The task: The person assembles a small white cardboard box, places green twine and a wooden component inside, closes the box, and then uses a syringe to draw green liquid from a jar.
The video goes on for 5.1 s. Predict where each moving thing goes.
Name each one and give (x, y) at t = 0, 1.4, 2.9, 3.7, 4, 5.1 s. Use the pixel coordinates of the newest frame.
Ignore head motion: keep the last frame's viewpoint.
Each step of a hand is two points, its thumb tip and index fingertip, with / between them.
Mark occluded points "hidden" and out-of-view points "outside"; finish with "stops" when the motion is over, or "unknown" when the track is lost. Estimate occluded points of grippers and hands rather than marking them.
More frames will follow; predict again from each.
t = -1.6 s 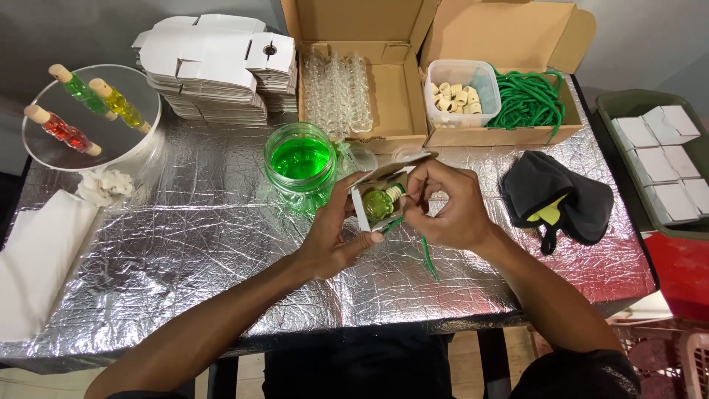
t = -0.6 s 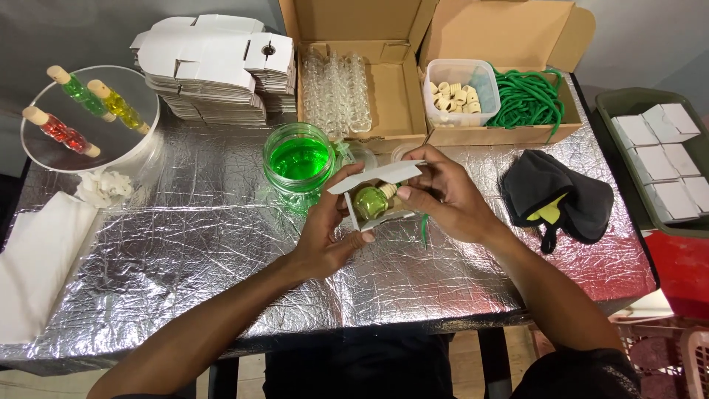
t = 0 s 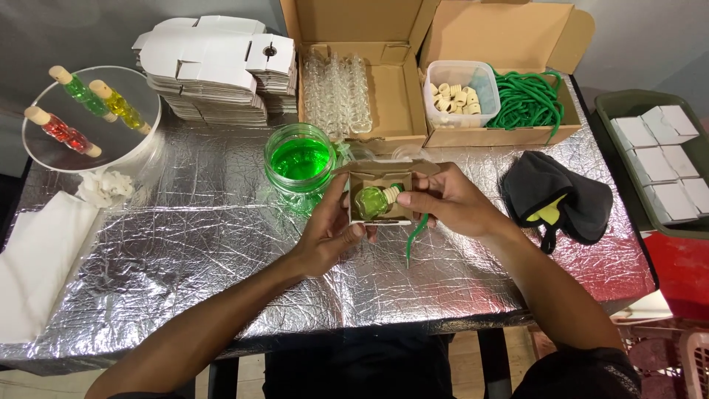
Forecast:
small white cardboard box: (381, 196) (398, 215) (393, 214) stops
small green bottle with wooden cap: (374, 201) (389, 223) hidden hidden hidden hidden
piece of green twine: (417, 233) (416, 216) (402, 214) (395, 217) (394, 222) (386, 222)
left hand: (367, 224)/(361, 154) (389, 262)/(376, 173) (389, 233)/(390, 192) (382, 228)/(391, 214) (381, 226)/(392, 216) (382, 234)/(388, 210)
right hand: (398, 199)/(387, 187) (406, 222)/(391, 228) (394, 221)/(388, 213) (406, 213)/(397, 201) (410, 223)/(402, 218) (403, 238)/(400, 235)

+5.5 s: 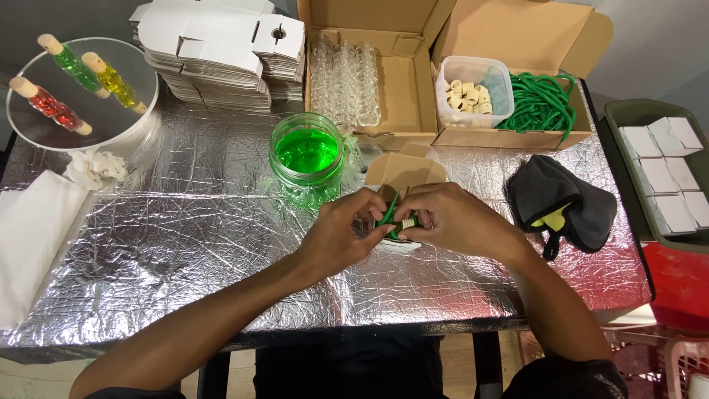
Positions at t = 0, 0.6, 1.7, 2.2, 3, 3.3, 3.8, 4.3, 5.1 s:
piece of green twine: (390, 218) (403, 223) (402, 227) (396, 230) (396, 221) (397, 223) (394, 225) (400, 229) (403, 218)
left hand: (386, 231)/(385, 213) (399, 237)/(397, 233) (393, 230)/(391, 228) (391, 226)/(392, 224) (382, 224)/(391, 220) (383, 222)/(392, 218) (393, 237)/(395, 226) (376, 245)/(407, 212) (384, 243)/(384, 232)
right hand: (408, 235)/(398, 225) (404, 233)/(397, 217) (411, 226)/(420, 231) (404, 218)/(417, 225) (409, 219)/(405, 221) (405, 223)/(404, 226) (411, 228)/(404, 227) (420, 220)/(421, 216) (419, 198)/(415, 198)

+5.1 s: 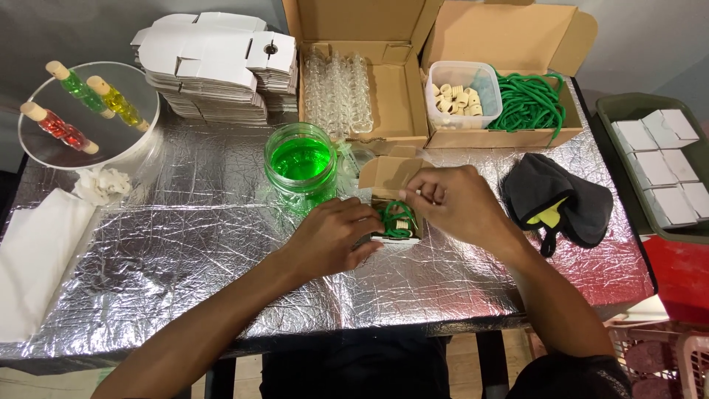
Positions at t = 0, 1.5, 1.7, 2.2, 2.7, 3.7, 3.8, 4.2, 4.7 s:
piece of green twine: (397, 221) (397, 221) (397, 221) (397, 221) (397, 221) (381, 216) stops
left hand: (379, 243)/(379, 233) (377, 244)/(369, 168) (378, 243)/(370, 169) (374, 243)/(372, 173) (376, 240)/(372, 173) (374, 241)/(383, 192) stops
right hand: (411, 198)/(407, 198) (422, 193)/(413, 183) (423, 194)/(416, 185) (415, 198)/(410, 189) (410, 210)/(406, 196) (405, 238)/(390, 233) (404, 231)/(407, 240) (408, 224)/(407, 234) (413, 222)/(402, 227)

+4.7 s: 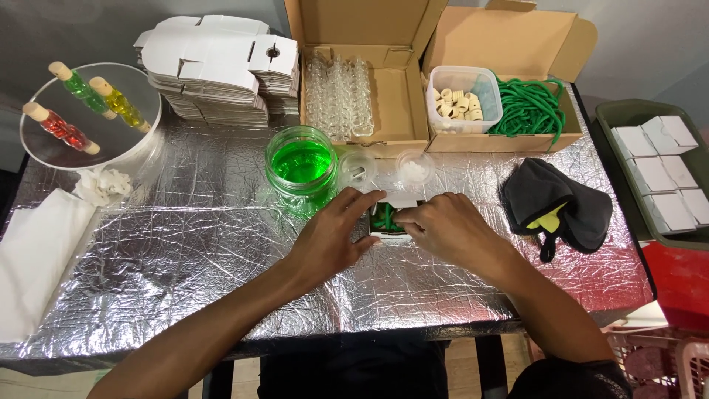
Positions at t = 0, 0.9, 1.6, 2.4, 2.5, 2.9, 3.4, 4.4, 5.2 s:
small white cardboard box: (393, 215) (394, 219) (394, 220) (389, 219) (389, 219) (392, 217) (393, 217) (398, 231) (388, 226)
left hand: (372, 243)/(384, 195) (371, 242)/(384, 209) (371, 241)/(384, 208) (370, 236)/(383, 210) (371, 237)/(382, 211) (372, 232)/(381, 219) (369, 223)/(388, 222) (389, 265)/(388, 195) (390, 258)/(361, 197)
right hand: (413, 226)/(402, 230) (398, 213)/(393, 202) (401, 233)/(390, 218) (396, 231)/(386, 222) (403, 238)/(387, 226) (410, 246)/(390, 235) (403, 245)/(400, 248) (394, 268)/(387, 209) (392, 262)/(369, 186)

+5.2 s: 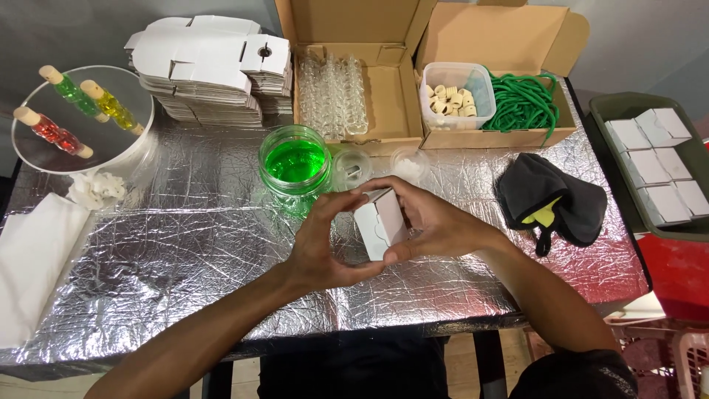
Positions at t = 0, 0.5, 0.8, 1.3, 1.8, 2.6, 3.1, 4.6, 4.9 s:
small white cardboard box: (381, 224) (386, 221) (385, 217) (387, 219) (374, 193) (376, 191) (383, 226) (386, 188) (364, 208)
left hand: (384, 256)/(353, 195) (389, 258)/(374, 207) (383, 246)/(367, 196) (386, 245)/(379, 193) (372, 221)/(349, 157) (370, 247)/(343, 167) (393, 266)/(373, 191) (390, 255)/(366, 176) (386, 240)/(362, 171)
right hand: (385, 259)/(361, 184) (377, 271)/(363, 221) (392, 229)/(374, 213) (385, 253)/(371, 219) (391, 211)/(382, 192) (399, 190)/(379, 204) (391, 198)/(386, 188) (379, 242)/(409, 160) (371, 231)/(368, 168)

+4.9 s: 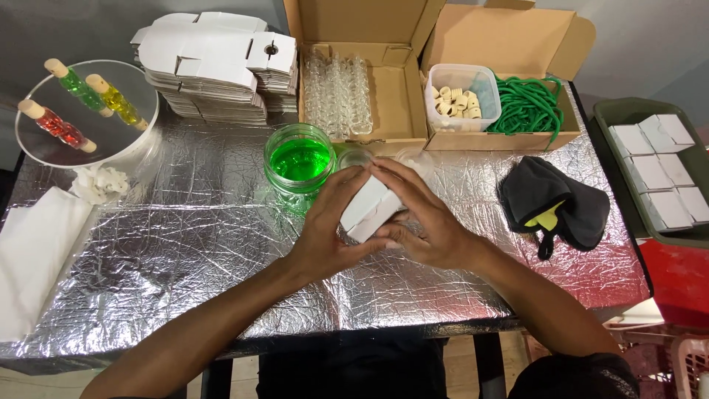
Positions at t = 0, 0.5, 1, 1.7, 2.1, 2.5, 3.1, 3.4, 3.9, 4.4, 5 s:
small white cardboard box: (371, 208) (379, 209) (379, 211) (383, 209) (384, 208) (381, 206) (383, 218) (389, 223) stops
left hand: (392, 241)/(370, 171) (381, 227)/(369, 199) (377, 226)/(368, 204) (367, 220)/(371, 216) (378, 229)/(376, 222) (379, 224)/(376, 212) (381, 245)/(355, 170) (382, 250)/(362, 177) (379, 250)/(356, 172) (380, 247)/(356, 175) (382, 252)/(361, 181)
right hand: (377, 231)/(375, 168) (401, 209)/(394, 193) (390, 219)/(393, 203) (386, 241)/(385, 171) (383, 235)/(383, 178) (388, 229)/(383, 177) (394, 245)/(382, 184) (400, 252)/(389, 195) (398, 241)/(386, 193) (394, 246)/(382, 193) (402, 250)/(381, 197)

